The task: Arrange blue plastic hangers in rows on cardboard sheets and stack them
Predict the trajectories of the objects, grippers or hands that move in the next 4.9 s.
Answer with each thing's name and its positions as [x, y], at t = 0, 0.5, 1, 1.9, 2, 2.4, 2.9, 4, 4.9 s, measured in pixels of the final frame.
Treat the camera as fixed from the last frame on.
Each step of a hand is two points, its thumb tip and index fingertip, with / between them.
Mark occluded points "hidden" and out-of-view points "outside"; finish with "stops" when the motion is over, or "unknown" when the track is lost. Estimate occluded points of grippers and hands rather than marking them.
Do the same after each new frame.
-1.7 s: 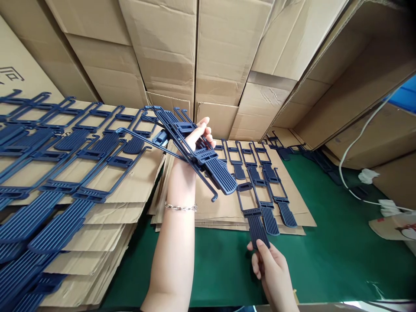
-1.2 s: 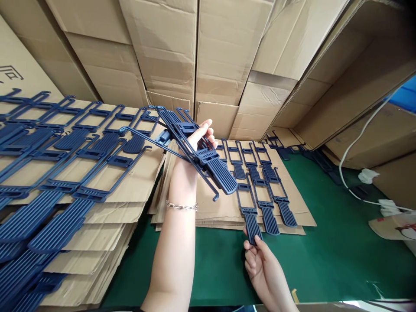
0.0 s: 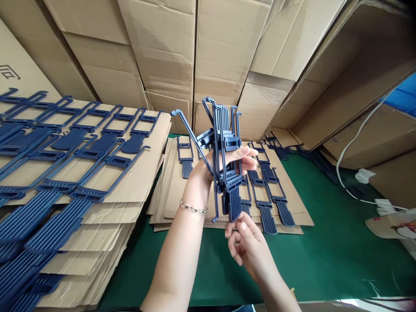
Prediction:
blue plastic hanger: [230, 178] [243, 184] [268, 191] [261, 197] [263, 197] [254, 206] [240, 206] [229, 212] [228, 207]
blue plastic hanger: [224, 143] [228, 142] [197, 137] [177, 135] [177, 135] [175, 134] [168, 135] stops
blue plastic hanger: [213, 169] [213, 171] [196, 161] [181, 161] [181, 161] [179, 161] [166, 164] [177, 161] [175, 162]
left hand: [248, 147]/[252, 154] [251, 154]/[256, 157] [224, 128]/[233, 134] [202, 123]/[212, 126] [202, 123]/[212, 126] [201, 121]/[211, 125] [196, 118]/[211, 129] [197, 120]/[207, 128] [195, 120]/[204, 126]
right hand: [237, 220]/[232, 222] [253, 217]/[241, 232] [266, 223]/[259, 235] [276, 230]/[262, 234] [277, 230]/[264, 232] [268, 238]/[257, 244] [253, 237]/[256, 254] [237, 239]/[228, 252] [234, 232]/[226, 244]

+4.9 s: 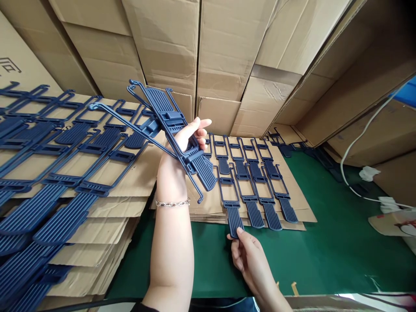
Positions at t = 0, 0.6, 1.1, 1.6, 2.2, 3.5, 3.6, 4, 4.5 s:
blue plastic hanger: hidden [214, 155] [232, 163] [248, 166] [208, 206] [205, 200] [207, 205] stops
blue plastic hanger: [173, 127] [213, 137] [237, 137] [216, 139] [141, 118] [194, 130] [203, 133] [242, 156] [281, 191]
blue plastic hanger: [179, 157] [202, 164] [219, 167] [201, 166] [162, 158] [196, 160] [200, 165] [220, 179] [245, 194]
left hand: [199, 113]/[208, 121] [236, 139]/[240, 149] [253, 138]/[258, 144] [235, 133]/[236, 145] [166, 97]/[187, 99] [210, 119]/[222, 125] [220, 124]/[230, 132] [272, 161]/[267, 179] [299, 216]/[287, 220]
right hand: [238, 227]/[229, 238] [224, 247]/[221, 265] [215, 220]/[222, 199] [250, 197]/[244, 214] [215, 230]/[222, 249] [215, 234]/[216, 245] [219, 245]/[210, 250] [275, 198]/[273, 187] [324, 172]/[316, 166]

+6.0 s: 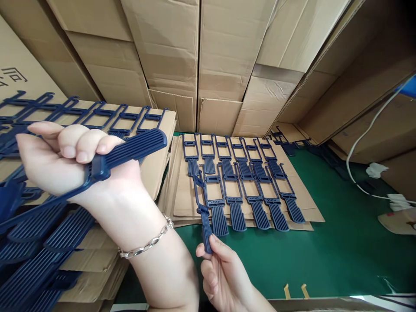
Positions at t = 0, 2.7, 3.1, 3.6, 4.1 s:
blue plastic hanger: [203, 209] [189, 205] stops
blue plastic hanger: [96, 171] hidden [325, 235] [337, 194] [318, 178]
right hand: [211, 234]/[200, 252] [254, 296]/[234, 274] [339, 245]/[312, 250] [336, 198]/[336, 203] [314, 177]/[308, 177]

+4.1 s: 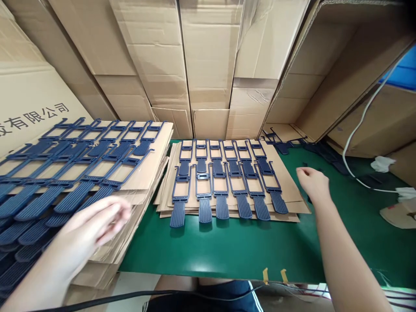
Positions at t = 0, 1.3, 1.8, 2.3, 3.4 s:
blue plastic hanger: [239, 192] [239, 192] [254, 199] [256, 202] [258, 198]
blue plastic hanger: [220, 192] [220, 192] [233, 199] [236, 203] [237, 198]
blue plastic hanger: [204, 195] [204, 195] [215, 202] [218, 205] [218, 200]
blue plastic hanger: [180, 198] [180, 198] [191, 204] [193, 207] [195, 203]
cardboard sheet with rows of hangers: [229, 176] [230, 176] [240, 180] [244, 182] [245, 178]
left hand: [127, 202]/[131, 205] [167, 184]/[167, 182] [176, 187]/[178, 186] [185, 193]/[188, 187] [190, 191]/[193, 181]
right hand: [299, 171]/[296, 172] [297, 173]/[295, 174] [308, 178]/[302, 176] [300, 187]/[299, 183] [305, 185]/[302, 176]

